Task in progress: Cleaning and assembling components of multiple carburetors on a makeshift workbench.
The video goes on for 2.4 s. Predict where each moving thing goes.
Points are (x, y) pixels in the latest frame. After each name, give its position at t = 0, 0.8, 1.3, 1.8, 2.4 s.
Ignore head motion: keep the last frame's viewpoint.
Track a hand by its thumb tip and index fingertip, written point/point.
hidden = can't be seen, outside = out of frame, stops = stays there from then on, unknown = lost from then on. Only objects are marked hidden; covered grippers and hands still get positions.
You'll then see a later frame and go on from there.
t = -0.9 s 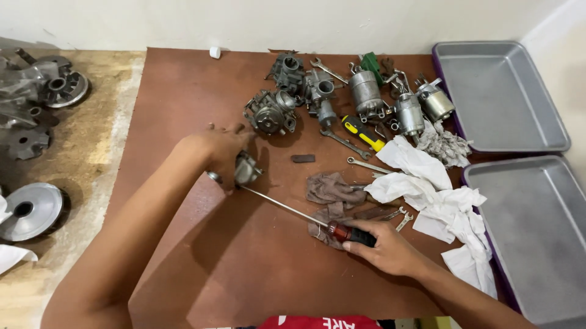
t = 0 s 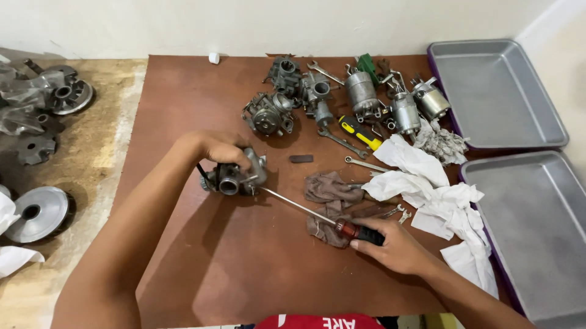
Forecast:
gray metal carburetor: (235, 175) (251, 173) (256, 168) (261, 169) (258, 179)
long screwdriver with red and black handle: (330, 222) (346, 224) (348, 226) (348, 225) (353, 224)
left hand: (243, 168)/(247, 160) (273, 172)/(273, 157) (280, 176)/(280, 163) (282, 174)/(283, 150) (279, 178)/(269, 136)
right hand: (354, 246)/(351, 225) (374, 248)/(367, 229) (377, 250)/(369, 231) stops

